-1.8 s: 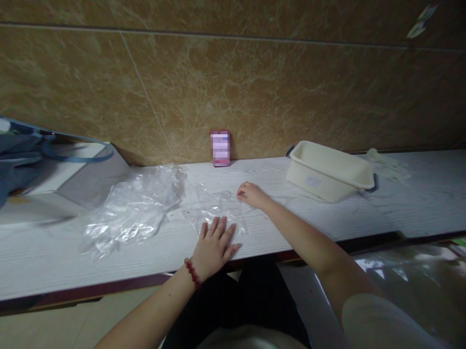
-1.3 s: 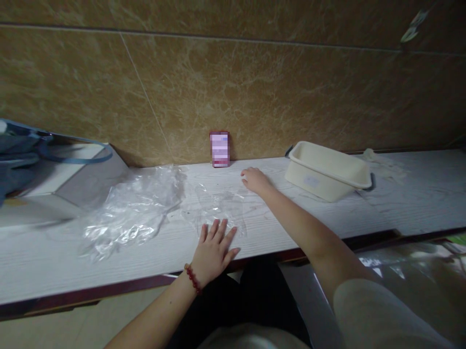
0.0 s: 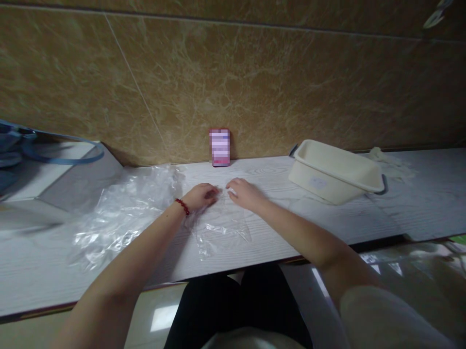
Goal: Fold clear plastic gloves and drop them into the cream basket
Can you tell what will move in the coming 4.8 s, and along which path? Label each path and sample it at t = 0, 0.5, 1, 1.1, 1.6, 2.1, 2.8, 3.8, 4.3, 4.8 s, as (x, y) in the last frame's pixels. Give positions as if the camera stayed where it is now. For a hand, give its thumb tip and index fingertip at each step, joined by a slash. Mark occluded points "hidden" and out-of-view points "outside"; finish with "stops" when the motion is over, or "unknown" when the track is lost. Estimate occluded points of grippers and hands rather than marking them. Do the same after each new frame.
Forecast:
left hand: (216, 199)/(219, 193) (215, 192)/(217, 185) (245, 249)/(247, 227) (244, 250)/(246, 228) (180, 216)/(176, 218) (181, 211)/(180, 209) (204, 218)/(197, 204) (200, 222)/(206, 213) (202, 230)/(203, 208) (205, 228)/(210, 210)
right hand: (231, 193)/(227, 189) (231, 234)/(225, 217) (245, 195)/(243, 190) (244, 193)/(242, 191) (226, 224)/(223, 214) (201, 241)/(199, 224) (200, 208)/(202, 203) (212, 213)/(207, 210) (215, 209)/(211, 205) (232, 197)/(229, 194)

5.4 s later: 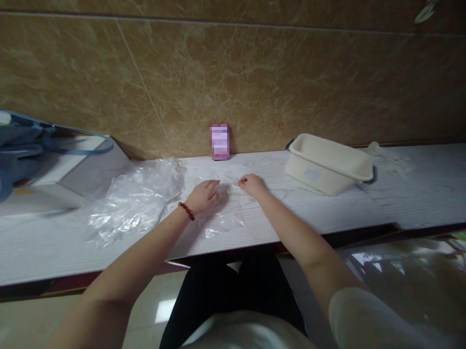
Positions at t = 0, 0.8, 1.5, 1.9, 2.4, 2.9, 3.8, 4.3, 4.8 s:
left hand: (219, 194)/(222, 185) (234, 183)/(232, 175) (225, 176)/(223, 177) (225, 191)/(223, 182) (219, 188)/(219, 182) (225, 187)/(225, 182) (233, 203)/(233, 188) (219, 201)/(216, 186) (204, 242)/(208, 226)
right hand: (238, 183)/(240, 182) (244, 178)/(241, 174) (234, 184)/(231, 170) (242, 175)/(238, 169) (240, 194)/(234, 191) (241, 193)/(235, 193) (243, 197)/(236, 189) (231, 200)/(229, 185) (239, 204)/(234, 193)

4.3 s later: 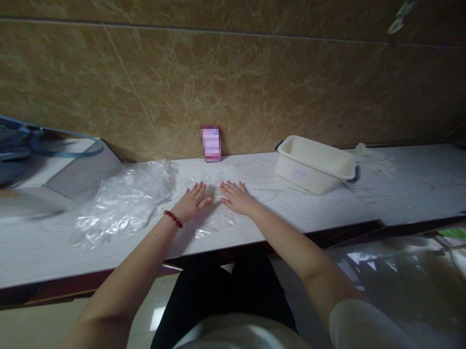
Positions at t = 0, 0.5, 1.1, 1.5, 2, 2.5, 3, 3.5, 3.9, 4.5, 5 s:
clear plastic glove: (213, 204) (210, 202) (209, 205) (208, 206) (206, 209) (208, 199) (207, 185) stops
left hand: (209, 202)/(207, 187) (193, 242)/(197, 227) (195, 230)/(198, 226) (184, 235)/(190, 230) (194, 240)/(192, 221) (193, 212)/(194, 210) (193, 184)/(192, 189) (195, 181)/(191, 179) (196, 182)/(195, 179) (195, 182)/(195, 183) (211, 193)/(211, 183)
right hand: (221, 200)/(219, 186) (228, 204)/(225, 194) (233, 229)/(228, 216) (229, 227)/(226, 223) (227, 218)/(223, 218) (228, 215)/(224, 204) (223, 179)/(225, 182) (223, 177)/(226, 178) (223, 178)/(227, 177) (222, 177)/(227, 176) (214, 179)/(209, 176)

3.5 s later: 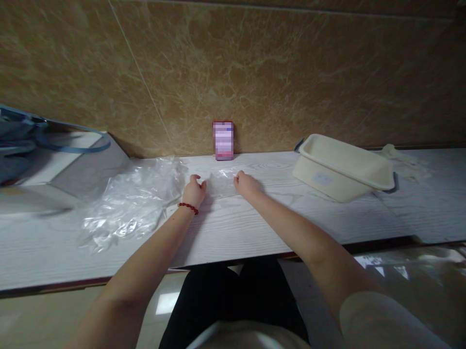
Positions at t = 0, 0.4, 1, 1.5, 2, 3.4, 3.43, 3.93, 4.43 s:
left hand: (206, 182)/(201, 178) (206, 182)/(205, 179) (206, 182)/(205, 182) (223, 195)/(223, 183) (198, 184)/(194, 178) (205, 178)/(203, 181) (206, 177)/(204, 180) unknown
right hand: (236, 178)/(238, 179) (235, 179)/(239, 177) (234, 177)/(240, 176) (226, 180)/(220, 176) (222, 184)/(220, 175) stops

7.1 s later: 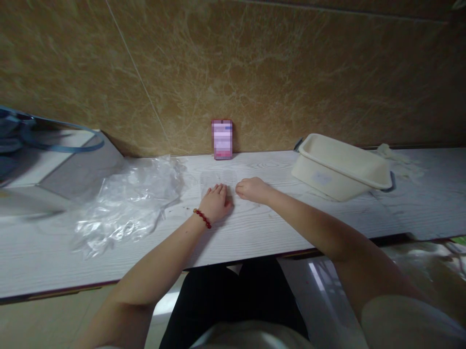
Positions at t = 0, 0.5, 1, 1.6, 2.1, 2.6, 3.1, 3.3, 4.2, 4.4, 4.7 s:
clear plastic glove: (223, 184) (232, 172) (226, 187) (226, 193) (228, 194) (228, 192) (226, 191) (225, 185) (221, 181) stops
left hand: (229, 203)/(226, 186) (218, 177)/(223, 173) (211, 181)/(221, 180) (215, 188)/(220, 177) (217, 189)/(215, 187) (218, 195)/(220, 176) (218, 187)/(216, 177) (218, 183)/(213, 175) (214, 178)/(209, 172) (211, 176)/(203, 170) (212, 176)/(205, 170)
right hand: (238, 193)/(239, 194) (248, 162)/(241, 160) (243, 172)/(229, 182) (237, 184)/(230, 178) (239, 189)/(238, 187) (242, 186)/(242, 183) (242, 191)/(240, 190) (238, 185)/(234, 171) (234, 184)/(239, 173) (234, 180)/(238, 179) (230, 186)/(233, 189)

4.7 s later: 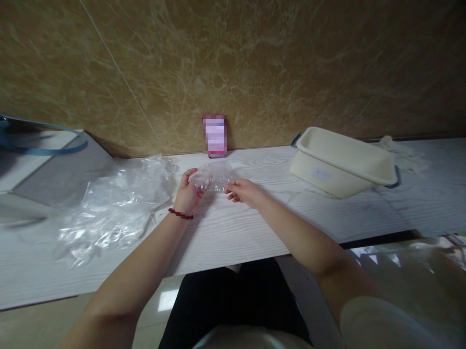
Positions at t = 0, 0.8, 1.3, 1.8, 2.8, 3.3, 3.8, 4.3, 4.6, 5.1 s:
clear plastic glove: (212, 178) (215, 179) (215, 180) (216, 181) (224, 184) (223, 186) (223, 185) (224, 181) (225, 173) (254, 189)
left hand: (203, 176)/(196, 170) (208, 180)/(201, 174) (207, 178)/(200, 174) (208, 178)/(200, 174) (216, 185)/(210, 182) (218, 187)/(216, 178) (213, 179)/(209, 174) (207, 173)/(210, 181) (200, 168)/(206, 178) (229, 187)/(234, 186)
right hand: (224, 186)/(227, 189) (227, 183)/(228, 184) (228, 186)/(230, 187) (229, 183)/(230, 184) (238, 168)/(236, 174) (234, 173)/(235, 182) (239, 169)/(236, 174) (239, 168)/(235, 170) (256, 160)/(242, 170) (259, 190)/(260, 186)

